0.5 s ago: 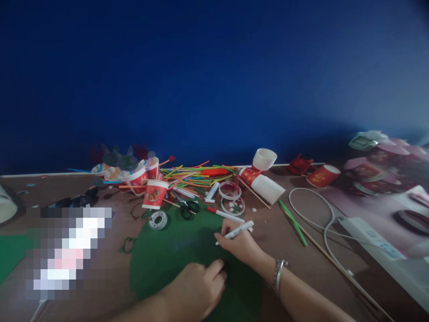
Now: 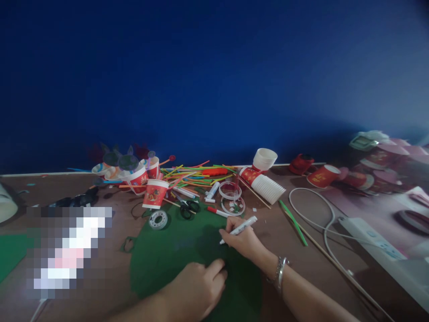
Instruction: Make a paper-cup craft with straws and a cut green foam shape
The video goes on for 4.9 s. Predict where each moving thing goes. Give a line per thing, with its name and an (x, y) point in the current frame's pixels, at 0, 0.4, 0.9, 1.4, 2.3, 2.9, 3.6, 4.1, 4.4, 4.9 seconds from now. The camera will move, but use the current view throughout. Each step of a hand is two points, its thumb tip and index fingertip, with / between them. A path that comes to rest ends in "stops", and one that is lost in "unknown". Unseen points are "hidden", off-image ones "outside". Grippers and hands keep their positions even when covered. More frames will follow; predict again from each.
white marker with purple band: (239, 230) (237, 232) (237, 232) (238, 230) (244, 222) (238, 224) (241, 224) (240, 224) (241, 222) (234, 230)
right hand: (222, 231)/(231, 236) (221, 232)/(230, 238) (223, 236)/(231, 239) (223, 231)/(232, 236) (225, 220)/(234, 228) (221, 225)/(229, 229) (224, 224)/(232, 229) (225, 225)/(233, 229) (225, 220)/(231, 228) (216, 230)/(223, 234)

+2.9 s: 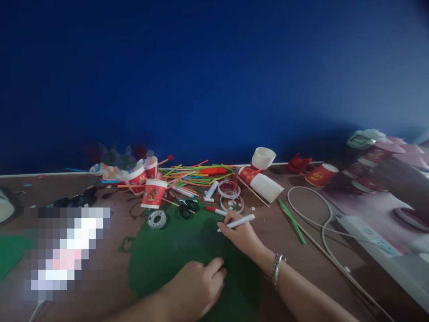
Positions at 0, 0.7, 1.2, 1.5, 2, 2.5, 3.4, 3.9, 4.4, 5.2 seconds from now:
white marker with purple band: (237, 223) (239, 223) (238, 223) (240, 221) (232, 229) (231, 229) (229, 229) (239, 225) (239, 226) (234, 232)
right hand: (220, 224)/(228, 228) (222, 223)/(230, 228) (223, 224)/(231, 228) (223, 219)/(229, 227) (215, 229)/(222, 233) (213, 230)/(220, 233) (211, 232)/(218, 234) (221, 228)/(232, 233) (223, 229)/(232, 234) (215, 235)/(224, 238)

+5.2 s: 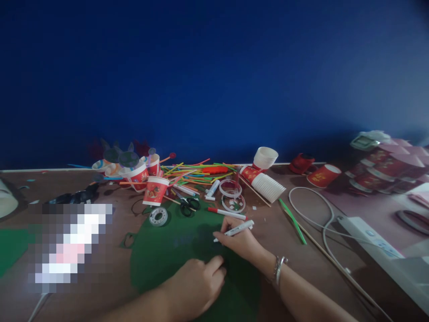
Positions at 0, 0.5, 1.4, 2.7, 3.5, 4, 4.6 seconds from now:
white marker with purple band: (235, 231) (234, 232) (242, 224) (242, 221) (239, 228) stops
right hand: (215, 233)/(225, 236) (215, 236)/(224, 239) (227, 225)/(236, 229) (225, 220)/(234, 225) (222, 229)/(231, 234) stops

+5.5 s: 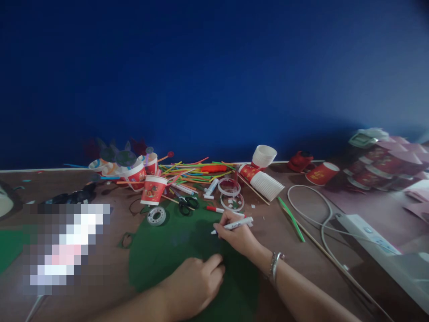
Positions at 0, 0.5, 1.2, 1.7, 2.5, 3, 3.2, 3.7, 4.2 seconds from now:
white marker with purple band: (233, 225) (231, 226) (232, 226) (232, 225) (240, 221) stops
right hand: (216, 224)/(223, 230) (215, 225)/(222, 231) (216, 225)/(223, 230) (216, 225)/(224, 231) (225, 220)/(232, 225) stops

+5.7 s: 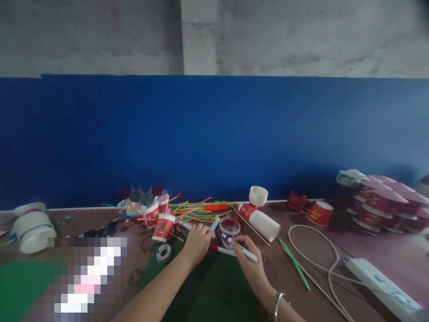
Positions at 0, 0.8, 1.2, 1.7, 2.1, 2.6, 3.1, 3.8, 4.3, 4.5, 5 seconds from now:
white marker with purple band: (243, 250) (236, 265) (235, 260) (233, 264) (234, 257) (225, 242) (218, 237) (216, 241) (214, 244) stops
black-handled scissors: (189, 239) (189, 239) (189, 239) (189, 239) (189, 239) (195, 246) (195, 245) (202, 248) (208, 251) (212, 250) (231, 268)
jagged green foam piece: (191, 278) (195, 279) (194, 280) (193, 279) (194, 281) (188, 276) (188, 276) (188, 276) (189, 278) (188, 279) (182, 273)
left hand: (209, 239)/(214, 236) (212, 227)/(210, 228) (212, 233)/(212, 246) (212, 236)/(207, 258) (212, 235)/(210, 256) (195, 249)/(196, 245) (186, 248)/(193, 247) (212, 264)/(216, 265) (204, 226)/(208, 234) (210, 230)/(212, 235) (196, 268)/(199, 273)
right hand: (233, 242)/(234, 246) (228, 259)/(223, 254) (229, 252)/(223, 254) (228, 256)/(220, 262) (231, 247)/(223, 254) (222, 242)/(221, 243) (227, 240)/(218, 236) (201, 246)/(207, 258) (209, 260)/(212, 263) (212, 259)/(212, 250) (228, 266)/(224, 258)

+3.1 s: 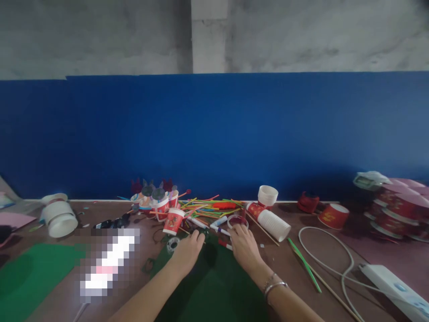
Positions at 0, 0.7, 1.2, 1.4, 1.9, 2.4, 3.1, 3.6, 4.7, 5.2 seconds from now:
black-handled scissors: (204, 240) (211, 243) (217, 246) (221, 245) (240, 264) (238, 266) (240, 278) (253, 284) (233, 270) (233, 270)
jagged green foam piece: (197, 269) (197, 269) (198, 270) (197, 271) (190, 266) (188, 266) (188, 273) stops
left hand: (194, 243)/(201, 242) (220, 259)/(224, 260) (213, 222)/(217, 230) (219, 226)/(221, 231) (205, 262)/(208, 266) (213, 265)/(213, 274) (219, 279)/(229, 301) (217, 281)/(230, 297) (213, 277)/(223, 307) (201, 270)/(199, 300)
right hand: (235, 237)/(226, 233) (210, 241)/(215, 253) (218, 254)/(220, 258) (221, 254)/(220, 245) (236, 261)/(232, 254) (234, 267)/(236, 257) (241, 298)/(238, 288) (258, 287)/(258, 300) (239, 283)/(239, 283) (241, 281)/(237, 288)

